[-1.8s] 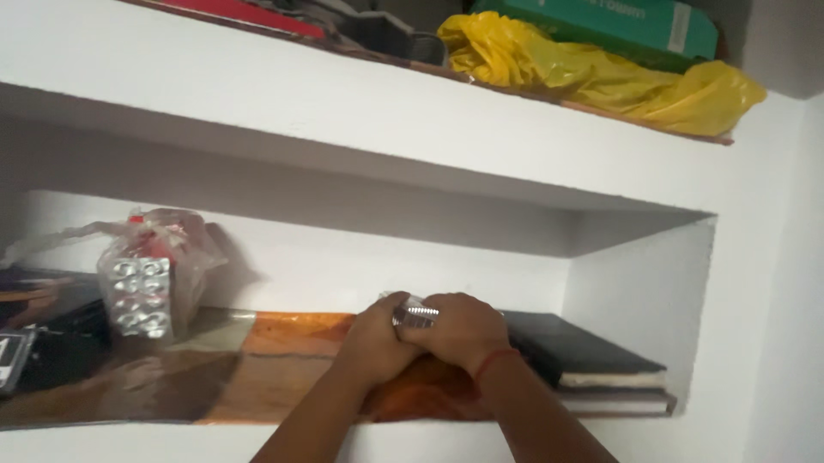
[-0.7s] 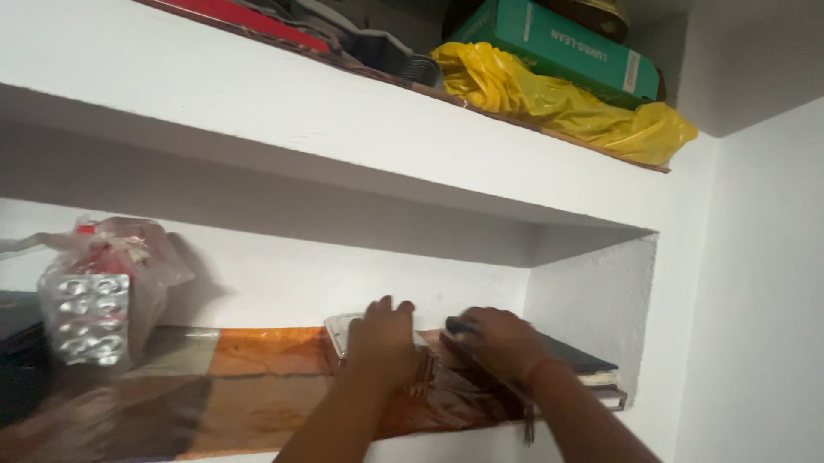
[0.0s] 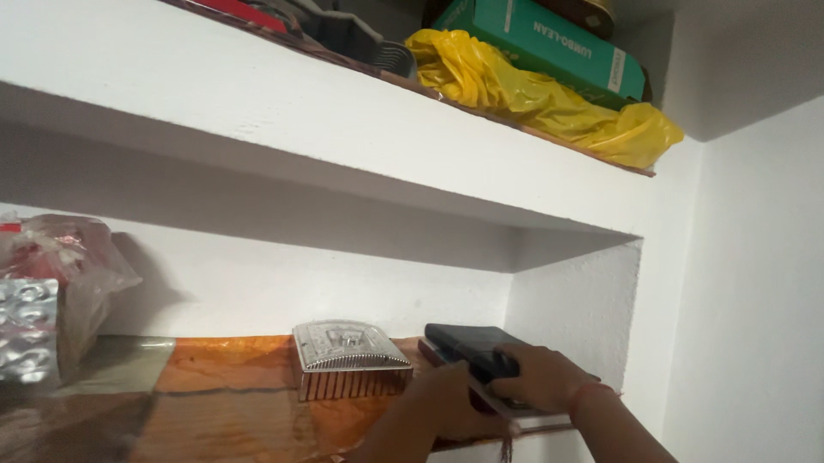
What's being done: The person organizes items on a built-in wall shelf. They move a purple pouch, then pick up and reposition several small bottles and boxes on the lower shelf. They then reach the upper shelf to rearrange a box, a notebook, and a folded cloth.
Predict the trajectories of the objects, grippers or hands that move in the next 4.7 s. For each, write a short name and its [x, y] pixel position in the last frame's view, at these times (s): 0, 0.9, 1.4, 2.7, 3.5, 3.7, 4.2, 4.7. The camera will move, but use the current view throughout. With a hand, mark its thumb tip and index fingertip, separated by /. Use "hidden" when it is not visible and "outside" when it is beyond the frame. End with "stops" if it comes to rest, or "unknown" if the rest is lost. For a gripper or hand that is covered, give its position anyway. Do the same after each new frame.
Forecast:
stack of two dark notebooks: [502, 367] [485, 372] hidden hidden hidden hidden hidden hidden
plastic bag of medicine strips: [51, 298] [51, 298] [51, 298] [55, 298] [208, 306] [210, 304] [315, 262] [427, 294]
left hand: [511, 436]/[476, 406] [509, 413]/[479, 389] [363, 289]/[350, 263] outside [41, 410]/outside [56, 420]/[15, 368] [54, 399]/[62, 336] [185, 380]/[166, 357]
right hand: [497, 390]/[495, 362] [491, 385]/[497, 364] [361, 281]/[359, 263] [7, 322]/[43, 221] [138, 342]/[227, 242] [168, 332]/[240, 244] [282, 279]/[348, 207] [406, 323]/[456, 259]

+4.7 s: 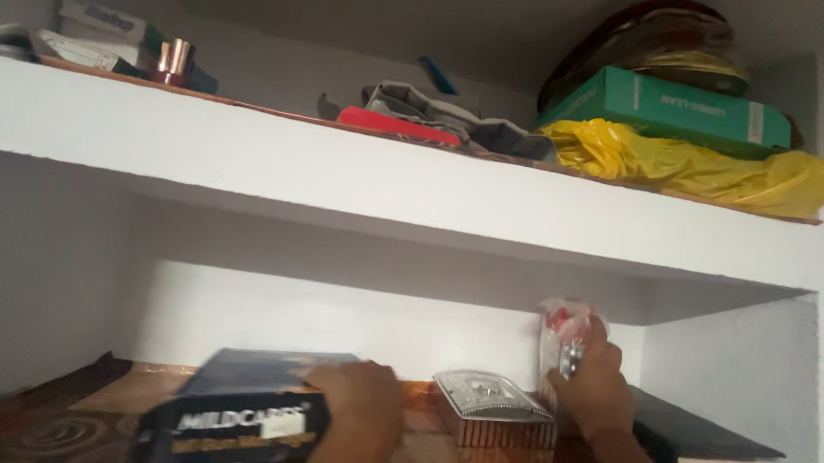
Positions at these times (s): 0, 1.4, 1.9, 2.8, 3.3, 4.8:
plastic bag of medicine strips: [564, 347] [567, 360] [575, 359] stops
dark blue Mildcares massager box: [257, 405] [373, 417] [359, 405] [361, 402] [365, 412] [383, 354]
left hand: [377, 415]/[359, 395] [516, 416]/[447, 393] [432, 387]/[404, 368] [406, 395]/[401, 381] [384, 378]/[377, 380] [388, 161]/[381, 178]
right hand: [551, 376]/[596, 314] [544, 366]/[588, 328] [437, 340]/[449, 307] [405, 383]/[411, 378] [403, 372]/[401, 385] [406, 171]/[403, 180]

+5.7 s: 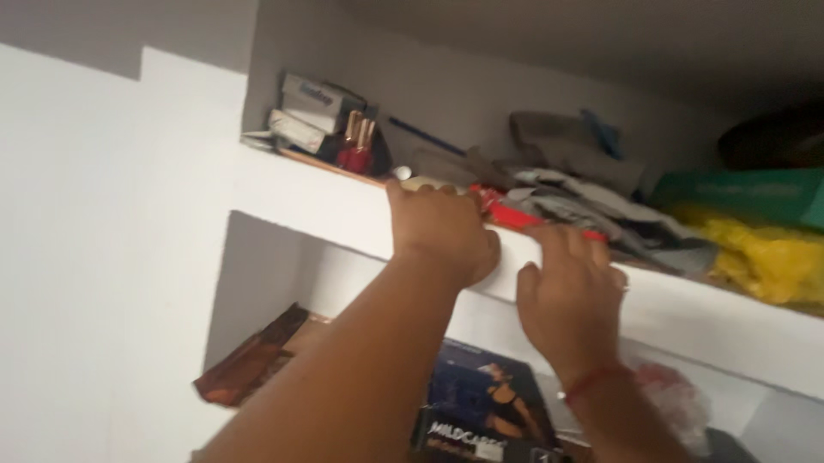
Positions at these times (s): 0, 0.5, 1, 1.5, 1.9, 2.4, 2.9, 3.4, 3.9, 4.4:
red pouch with gold trim: [776, 139] [776, 139] [776, 139] outside outside outside outside [779, 121] [771, 120] [627, 197]
left hand: [481, 234]/[463, 212] [465, 239]/[460, 226] [489, 236]/[474, 212] [484, 247]/[470, 224] [484, 241]/[470, 222] [478, 232]/[464, 229] [480, 242]/[467, 223] [476, 240]/[463, 231] [474, 235]/[460, 233] [473, 107]/[486, 169]
right hand: [533, 270]/[535, 232] [540, 262]/[531, 230] [795, 143]/outside outside outside outside outside outside outside [708, 251]/[692, 240]

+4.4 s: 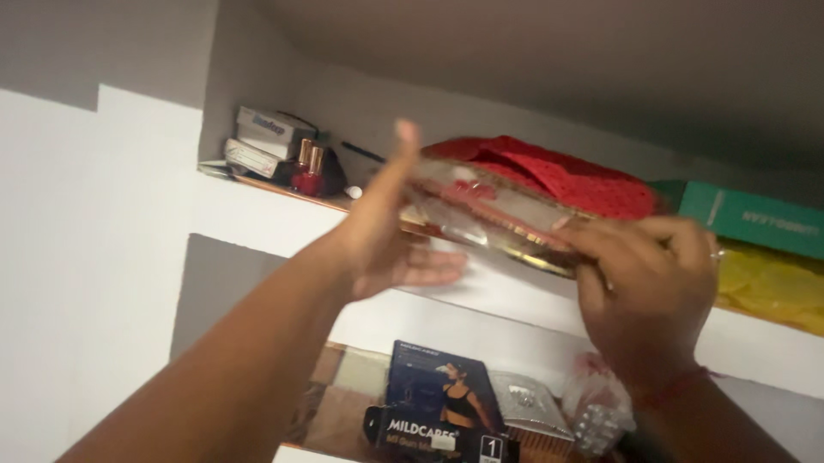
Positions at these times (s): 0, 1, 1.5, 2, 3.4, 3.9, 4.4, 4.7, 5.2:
red pouch with gold trim: [534, 206] [331, 412] [334, 374] [301, 392] [304, 363] stops
green Lumbo-Lean box: [744, 216] [744, 216] [744, 216] [744, 216] [744, 216] [744, 216] [744, 216] [744, 216] [816, 242]
left hand: [398, 137]/[424, 185] [272, 404]/[266, 354] [280, 375]/[267, 364] [280, 399]/[264, 367] [379, 358]/[386, 316] [530, 359]/[540, 307] [656, 310]/[663, 246] [661, 269]/[683, 179] [679, 238]/[663, 174]
right hand: [586, 247]/[572, 239] outside [298, 435]/[305, 376] outside/[315, 382] [390, 361]/[389, 327] [539, 359]/[541, 318] [711, 311]/[704, 243] [781, 259]/[804, 196] [735, 238]/[756, 181]

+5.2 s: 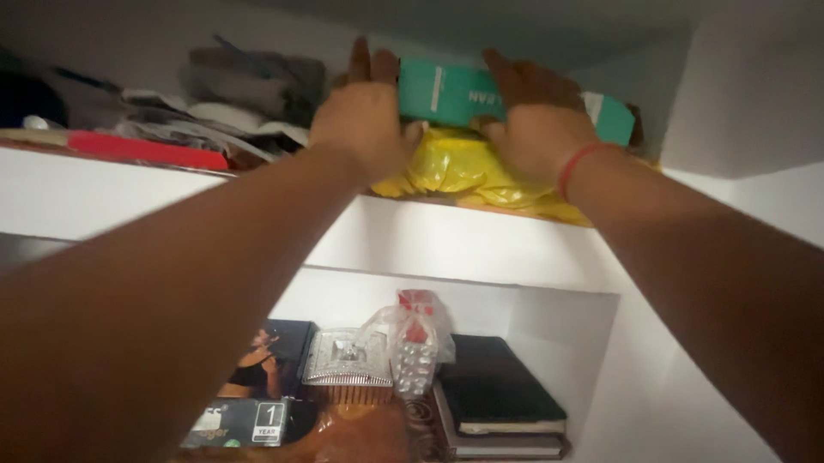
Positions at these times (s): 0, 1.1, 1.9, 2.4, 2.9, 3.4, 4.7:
green Lumbo-Lean box: [509, 103] [485, 156] [282, 332] [18, 453] outside outside outside
left hand: [417, 134]/[388, 57] [280, 208]/[242, 109] outside outside outside outside outside
right hand: [479, 129]/[488, 58] [444, 206]/[428, 113] outside outside outside outside outside

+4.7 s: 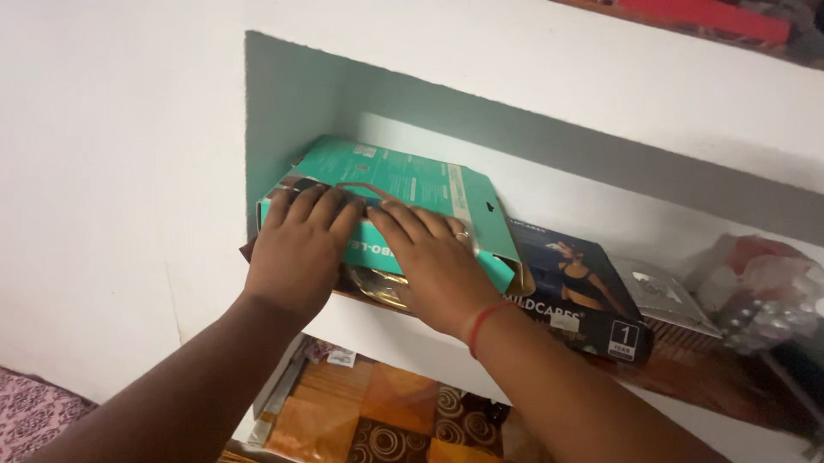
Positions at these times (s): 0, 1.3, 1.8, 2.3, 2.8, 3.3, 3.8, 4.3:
left hand: [332, 243]/[355, 196] [598, 286]/[672, 185] [730, 332]/outside [702, 308]/outside [719, 66]/outside outside [678, 4]/outside outside
right hand: [399, 282]/[371, 211] [604, 289]/[638, 208] [760, 321]/outside [753, 294]/outside outside outside outside outside

